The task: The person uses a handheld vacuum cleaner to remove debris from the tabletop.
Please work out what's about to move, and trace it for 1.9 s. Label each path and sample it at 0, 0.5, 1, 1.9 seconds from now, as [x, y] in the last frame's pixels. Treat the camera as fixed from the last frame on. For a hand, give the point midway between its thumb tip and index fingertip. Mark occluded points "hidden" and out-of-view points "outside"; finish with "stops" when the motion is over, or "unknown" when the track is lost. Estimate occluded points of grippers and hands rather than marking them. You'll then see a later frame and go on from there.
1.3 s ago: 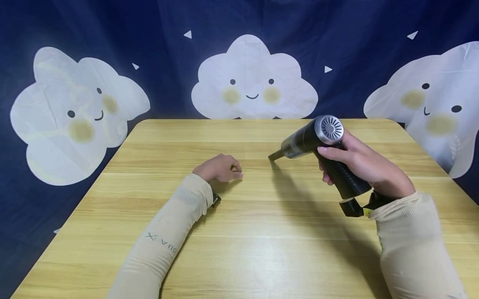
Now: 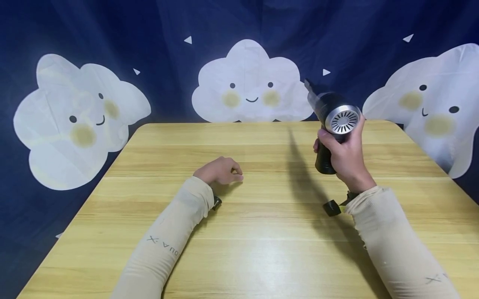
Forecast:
black handheld vacuum cleaner: [331, 119] [322, 122] [307, 132] [297, 164]
right hand: [331, 119] [322, 123] [311, 139] [301, 173]

